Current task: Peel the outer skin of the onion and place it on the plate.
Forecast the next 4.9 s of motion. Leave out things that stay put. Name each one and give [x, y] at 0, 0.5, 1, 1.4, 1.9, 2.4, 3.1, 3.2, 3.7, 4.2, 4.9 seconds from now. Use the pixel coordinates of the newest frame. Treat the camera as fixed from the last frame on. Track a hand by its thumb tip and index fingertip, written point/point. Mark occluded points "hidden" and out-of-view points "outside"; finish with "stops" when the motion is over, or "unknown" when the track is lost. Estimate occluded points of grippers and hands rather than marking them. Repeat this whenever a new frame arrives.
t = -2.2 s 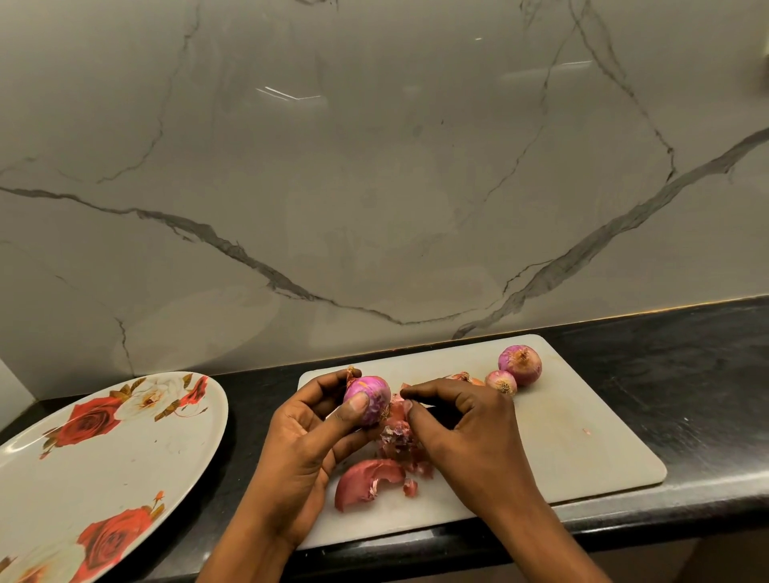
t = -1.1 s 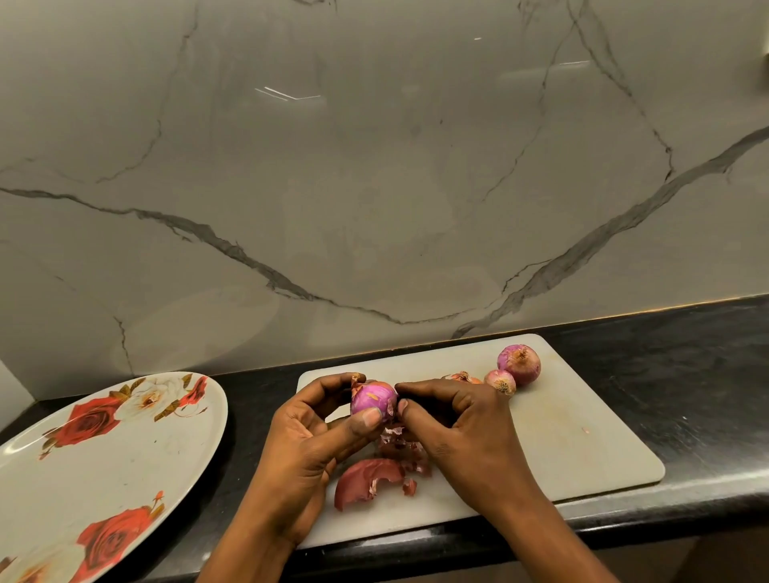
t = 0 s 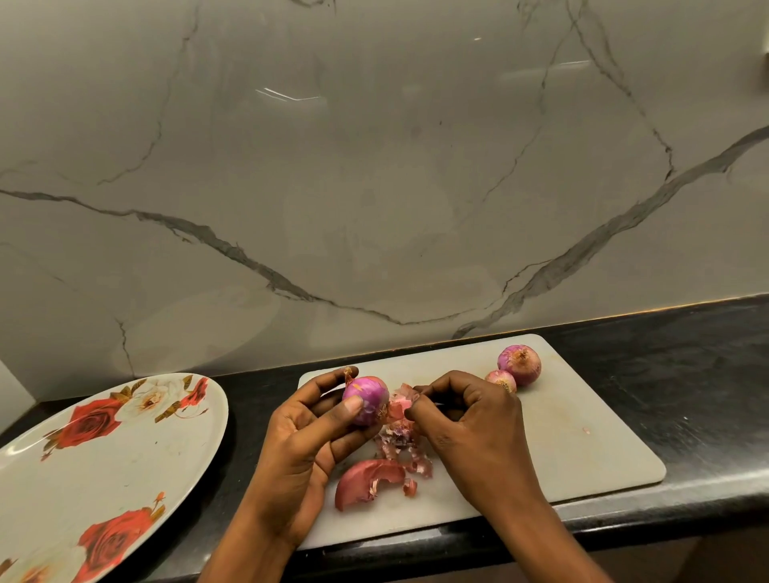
small purple onion: [367, 399] [369, 398] [371, 400] [378, 410] stops
left hand: [358, 408]/[356, 372] [364, 414]/[355, 367] [375, 438]/[364, 378] [380, 443]/[378, 387] [378, 446]/[378, 388] [375, 445]/[381, 390] [379, 446]/[379, 389] [378, 447]/[379, 391] [377, 444]/[379, 388] [376, 442]/[379, 390] [383, 447]/[375, 394]
right hand: [409, 397]/[414, 405] [412, 398]/[404, 391] [405, 398]/[397, 382] [392, 408]/[395, 381] [395, 404]/[396, 387] [408, 413]/[392, 383] [394, 417]/[388, 385] [396, 414]/[387, 385] [391, 414]/[392, 385] [403, 402]/[392, 384] [394, 416]/[393, 410]

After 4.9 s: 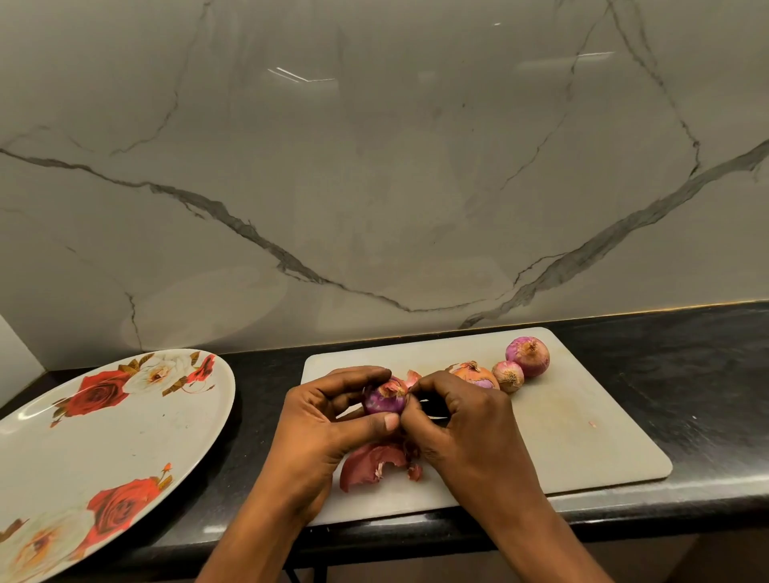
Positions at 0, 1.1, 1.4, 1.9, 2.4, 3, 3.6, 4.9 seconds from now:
small purple onion: [386, 398] [387, 401] [387, 398] [386, 397] [380, 386] [379, 387] [378, 383] [384, 385]
left hand: [391, 430]/[385, 377] [385, 427]/[389, 375] [389, 418]/[387, 371] [384, 424]/[387, 371] [372, 401]/[376, 359] [378, 412]/[376, 358] [378, 392]/[374, 356] [376, 385]/[379, 358]
right hand: [403, 399]/[402, 394] [414, 394]/[406, 385] [425, 390]/[417, 372] [408, 393]/[406, 380] [418, 387]/[417, 389] [408, 390]/[406, 371] [414, 392]/[412, 385] [415, 394]/[408, 377]

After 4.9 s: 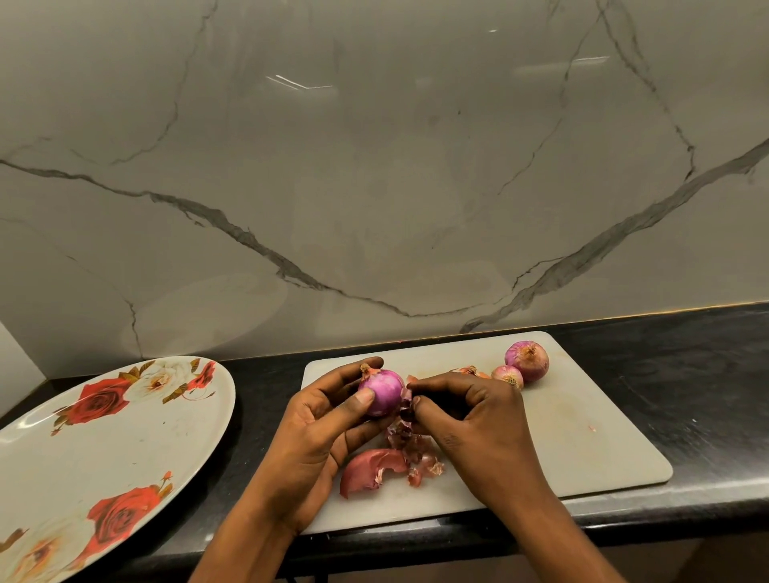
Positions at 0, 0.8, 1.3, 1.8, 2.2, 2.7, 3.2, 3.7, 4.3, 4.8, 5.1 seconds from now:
left hand: [374, 392]/[378, 365] [354, 377]/[370, 360] [367, 388]/[380, 369] [365, 389]/[380, 376] [369, 393]/[382, 376] [369, 391]/[383, 375] [368, 390]/[383, 377] [372, 389]/[385, 377] [369, 388]/[380, 371] [374, 393]/[383, 376] [367, 380]/[377, 366]
right hand: [414, 400]/[407, 383] [413, 401]/[408, 388] [403, 395]/[402, 368] [414, 396]/[408, 376] [410, 398]/[408, 377] [403, 404]/[403, 377] [406, 399]/[404, 377] [415, 396]/[410, 395] [406, 402]/[403, 377] [425, 393]/[418, 402] [420, 397]/[420, 383]

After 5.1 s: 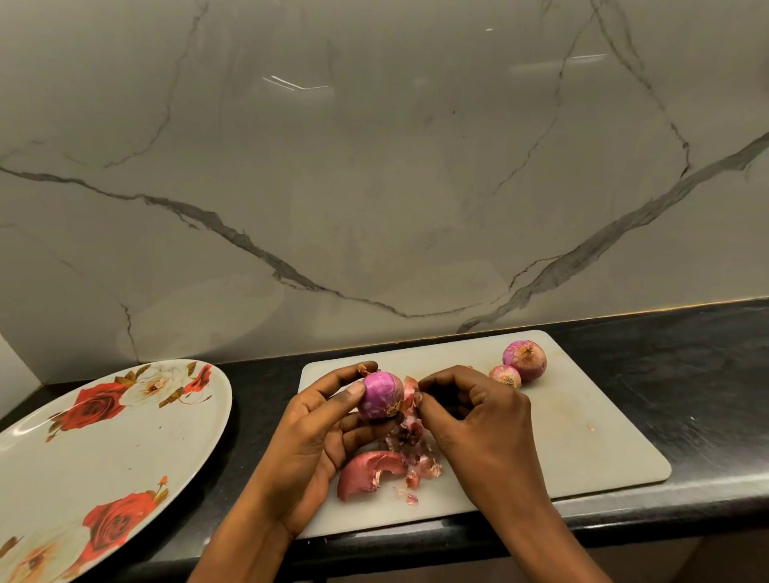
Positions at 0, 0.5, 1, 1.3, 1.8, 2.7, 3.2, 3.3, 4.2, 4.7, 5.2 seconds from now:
small purple onion: [380, 394] [376, 397] [379, 399] [380, 401] [376, 396] [370, 385] [373, 388] [375, 390] [379, 404] [375, 402] [365, 387]
left hand: [364, 382]/[374, 368] [376, 420]/[375, 370] [389, 424]/[386, 372] [388, 425]/[384, 372] [385, 413]/[381, 370] [353, 385]/[365, 362] [360, 389]/[361, 361] [365, 400]/[367, 364] [390, 447]/[384, 380] [389, 447]/[380, 380] [364, 406]/[363, 360]
right hand: [418, 398]/[417, 385] [413, 397]/[406, 381] [408, 402]/[401, 386] [403, 403]/[400, 388] [414, 400]/[406, 387] [411, 401]/[408, 401] [426, 398]/[411, 384] [418, 392]/[408, 382] [410, 404]/[399, 408] [403, 404]/[398, 404] [411, 403]/[409, 407]

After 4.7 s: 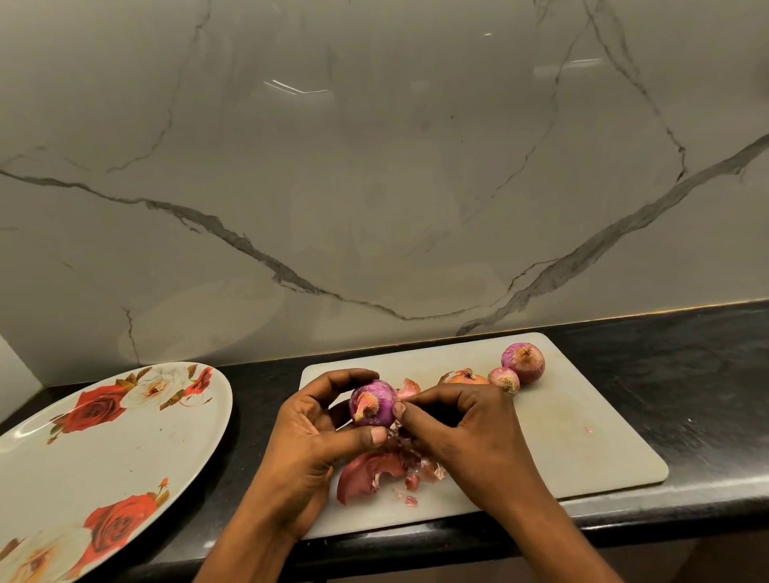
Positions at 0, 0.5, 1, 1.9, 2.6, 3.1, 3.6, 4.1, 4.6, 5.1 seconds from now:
small purple onion: [374, 404] [364, 389] [370, 388] [381, 406] [380, 402] [380, 403] [366, 385] [376, 388] [363, 381] [378, 390]
left hand: [388, 449]/[379, 382] [363, 408]/[362, 363] [367, 405]/[363, 362] [386, 452]/[384, 383] [385, 438]/[381, 375] [387, 436]/[381, 376] [359, 386]/[361, 360] [370, 404]/[368, 366] [342, 381]/[358, 366] [360, 388]/[370, 373]
right hand: [402, 406]/[397, 406] [410, 405]/[408, 409] [412, 403]/[409, 382] [409, 397]/[399, 409] [415, 399]/[403, 407] [404, 396]/[400, 395] [413, 403]/[407, 406] [401, 412]/[399, 381] [409, 410]/[406, 393] [405, 403]/[398, 389]

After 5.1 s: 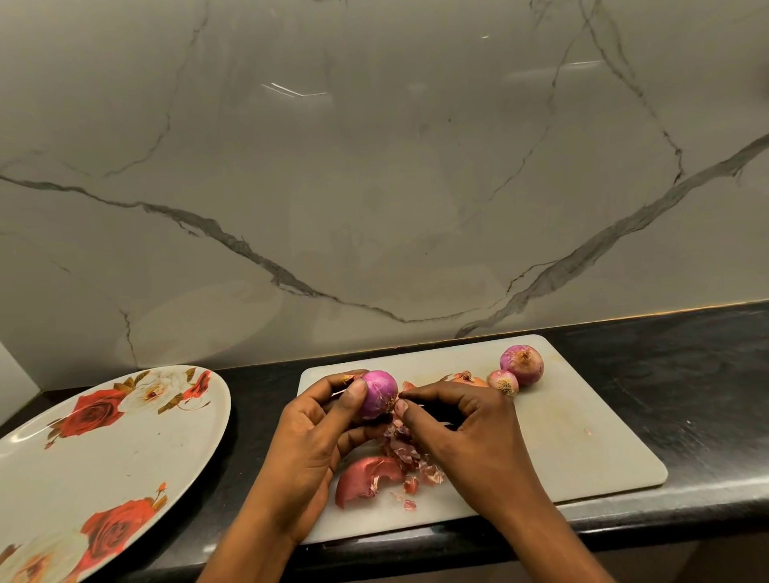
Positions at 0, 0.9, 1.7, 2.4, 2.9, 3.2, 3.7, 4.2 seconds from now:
small purple onion: [376, 393] [385, 401] [377, 394] [380, 406] [376, 400] [377, 403] [360, 389] [371, 402]
left hand: [358, 392]/[368, 376] [375, 401]/[375, 375] [357, 388]/[366, 375] [360, 389]/[377, 391] [361, 390]/[365, 383] [364, 393]/[365, 387] [343, 381]/[353, 381] [356, 409]/[373, 374]
right hand: [403, 406]/[396, 392] [411, 405]/[410, 421] [395, 413]/[393, 385] [409, 407]/[397, 398] [401, 407]/[397, 388] [399, 407]/[392, 396] [396, 409]/[392, 414] [396, 409]/[393, 391]

